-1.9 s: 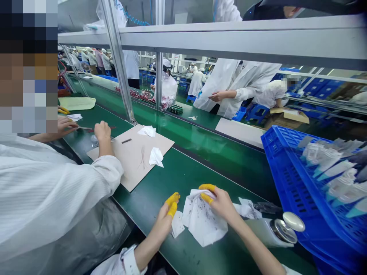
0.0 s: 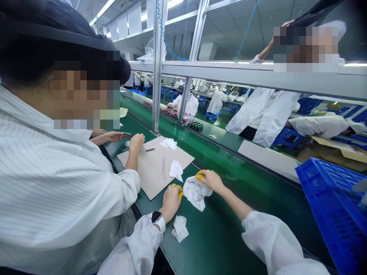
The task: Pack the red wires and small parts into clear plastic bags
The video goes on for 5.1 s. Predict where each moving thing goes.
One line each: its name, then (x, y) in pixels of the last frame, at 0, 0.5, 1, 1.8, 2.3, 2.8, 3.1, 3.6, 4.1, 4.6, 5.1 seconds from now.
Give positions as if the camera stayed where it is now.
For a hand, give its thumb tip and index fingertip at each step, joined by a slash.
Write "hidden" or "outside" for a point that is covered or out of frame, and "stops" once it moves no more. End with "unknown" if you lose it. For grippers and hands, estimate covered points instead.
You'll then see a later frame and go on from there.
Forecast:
large stained white tissue: (197, 192) (192, 189) (182, 188) (199, 212) (207, 216) (207, 216) (207, 216) (201, 222) (205, 222) (208, 215) (202, 209)
crumpled white wipe: (176, 170) (176, 170) (176, 170) (181, 187) (181, 183) (207, 182) (222, 203) (226, 206) stops
left hand: (176, 194)/(180, 194) (172, 187)/(172, 186) (166, 174)/(165, 174) (173, 194)/(181, 188) (180, 177)/(180, 174) (179, 183)/(180, 176) (166, 214)/(169, 205) (187, 249)/(191, 234) (167, 214)/(177, 212) (191, 221)/(195, 222) (173, 191)/(178, 196)
right hand: (197, 176)/(198, 176) (192, 173)/(192, 172) (184, 170)/(183, 170) (209, 196)/(205, 195) (213, 197)/(212, 189) (219, 177)/(215, 172) (234, 205)/(226, 199) (197, 208)/(194, 206) (200, 203)/(197, 202) (203, 201)/(200, 200) (196, 190)/(194, 190)

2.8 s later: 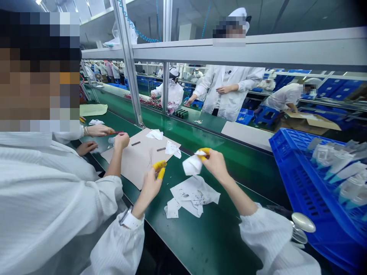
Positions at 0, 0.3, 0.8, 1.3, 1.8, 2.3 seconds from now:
large stained white tissue: (194, 194) (194, 194) (189, 199) (193, 199) (195, 192) (189, 188)
crumpled white wipe: (193, 164) (207, 181) (211, 181) stops
left hand: (164, 169)/(165, 163) (156, 200)/(158, 191) (177, 225)/(180, 211) (155, 199)/(166, 196) (179, 201)/(184, 201) (159, 178)/(165, 181)
right hand: (201, 157)/(198, 154) (216, 179)/(209, 176) (185, 189)/(182, 188) (188, 184)/(185, 184) (190, 182)/(187, 181) (183, 173)/(181, 174)

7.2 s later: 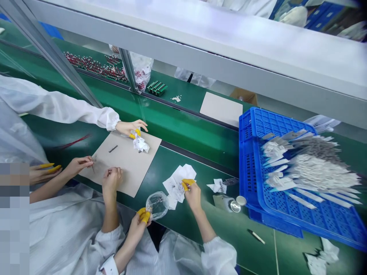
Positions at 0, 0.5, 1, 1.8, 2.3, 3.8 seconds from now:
large stained white tissue: (175, 186) (175, 186) (178, 182) (184, 195) (175, 198) (149, 198)
small folded white wipe: (171, 202) (171, 202) (171, 202) (170, 192) hidden hidden
crumpled white wipe: (186, 173) (186, 173) (190, 170) (189, 185) hidden hidden
clear plastic bag: (157, 205) (159, 196) (178, 156) (181, 160) stops
left hand: (152, 216)/(148, 211) (155, 200)/(153, 202) (171, 160)/(171, 159) (171, 194)/(169, 192) (171, 189)/(172, 190) (149, 199)/(147, 191)
right hand: (180, 184)/(179, 182) (206, 180)/(209, 176) (179, 183)/(182, 172) (187, 191)/(185, 188) (187, 196)/(186, 193) (167, 190)/(163, 180)

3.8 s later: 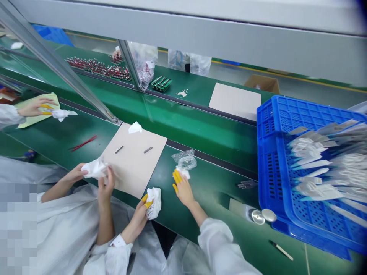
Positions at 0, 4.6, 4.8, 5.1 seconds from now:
left hand: (154, 204)/(151, 195) (154, 197)/(155, 191) (149, 192)/(153, 189) (147, 191)/(159, 189)
right hand: (174, 193)/(169, 182) (173, 201)/(168, 190) (157, 203)/(151, 198) (161, 202)/(159, 189)

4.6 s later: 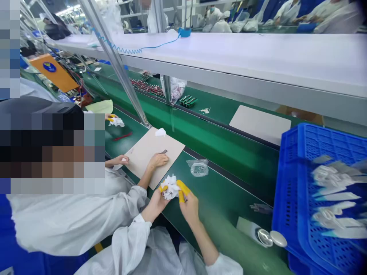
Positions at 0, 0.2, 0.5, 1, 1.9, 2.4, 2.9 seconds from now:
large stained white tissue: (170, 187) (168, 185) (172, 187) (171, 189) (153, 152) hidden hidden
clear plastic bag: (198, 168) (198, 168) (198, 168) (198, 168) (198, 168) (198, 168) (214, 201)
left hand: (167, 186)/(169, 181) (164, 180)/(168, 177) (163, 178)/(172, 180) (169, 176)/(178, 173) unknown
right hand: (182, 192)/(179, 183) (169, 190)/(165, 184) (172, 190)/(172, 180) (171, 184)/(169, 181) (156, 143)/(155, 144) unknown

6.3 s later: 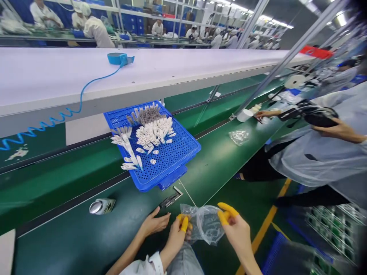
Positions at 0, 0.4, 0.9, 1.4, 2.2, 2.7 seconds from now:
clear plastic bag: (205, 223) (236, 196) (240, 189) (246, 167) (281, 146) (284, 147)
bunch of gray and white sticks: (171, 199) (180, 194) (180, 188) (232, 170) (270, 144) (279, 135)
right hand: (220, 213)/(220, 207) (244, 194)/(242, 191) (248, 187)/(246, 184) (263, 161)/(257, 164) (296, 135)/(283, 138) (292, 134)/(282, 136)

